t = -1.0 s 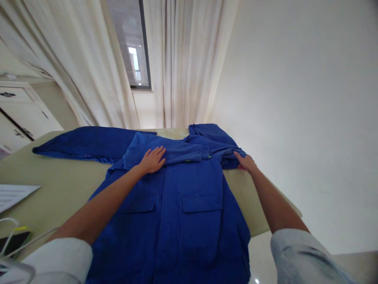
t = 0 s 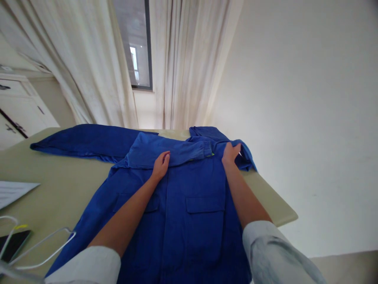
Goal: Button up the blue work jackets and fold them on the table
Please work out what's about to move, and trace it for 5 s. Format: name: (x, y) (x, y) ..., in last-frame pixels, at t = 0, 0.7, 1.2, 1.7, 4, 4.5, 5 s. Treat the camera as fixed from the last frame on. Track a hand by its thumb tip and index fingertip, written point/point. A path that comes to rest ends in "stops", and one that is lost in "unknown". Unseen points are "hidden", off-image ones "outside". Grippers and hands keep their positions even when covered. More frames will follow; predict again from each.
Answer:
blue work jacket: (171, 204) (169, 202) (168, 202) (169, 200) (166, 164) (170, 173) (157, 214)
left hand: (168, 154)/(170, 152) (147, 148)/(144, 144) (143, 147)/(132, 141) (146, 151)/(138, 146) unknown
right hand: (221, 144)/(221, 139) (197, 164)/(197, 152) (201, 150)/(211, 149) (199, 151)/(203, 153) (205, 155)/(215, 150) (227, 179)/(229, 179) (207, 166)/(208, 163)

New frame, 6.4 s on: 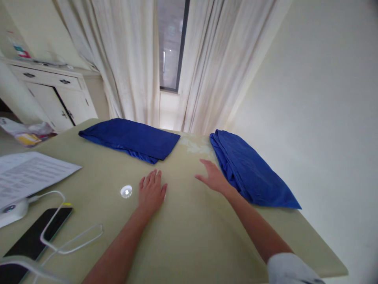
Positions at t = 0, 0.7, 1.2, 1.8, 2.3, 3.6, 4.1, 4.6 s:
dark blue work jacket with reflective stripes: (131, 140) (139, 151) (177, 193) (184, 184) (179, 205) (171, 208) (157, 216) (163, 219)
left hand: (164, 183)/(163, 172) (138, 171)/(127, 159) (134, 178)/(132, 179) (153, 147)/(148, 140) (143, 188)/(142, 178) (161, 234)/(159, 217) (168, 265)/(168, 259) (150, 150)/(141, 147)
right hand: (196, 176)/(198, 159) (174, 172)/(170, 172) (250, 210)/(232, 204) (219, 153)/(223, 143) (236, 232)/(234, 216) (184, 179)/(187, 165) (174, 150)/(174, 140) (205, 198)/(202, 181)

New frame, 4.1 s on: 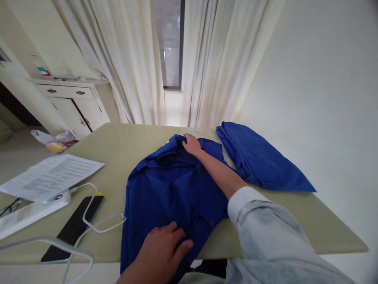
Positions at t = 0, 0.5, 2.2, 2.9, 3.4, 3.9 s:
dark blue work jacket with reflective stripes: (174, 197) (180, 201) (189, 205) (186, 205) (188, 196) (187, 199)
left hand: (187, 239)/(187, 236) (162, 145)/(153, 143) (180, 170)/(187, 162) (174, 159)/(175, 155) (183, 157)/(183, 150) (181, 159)/(182, 157)
right hand: (183, 144)/(182, 136) (216, 186)/(212, 171) (284, 162)/(290, 162) (193, 173)/(192, 162) (180, 173)/(185, 163) (203, 181)/(201, 176)

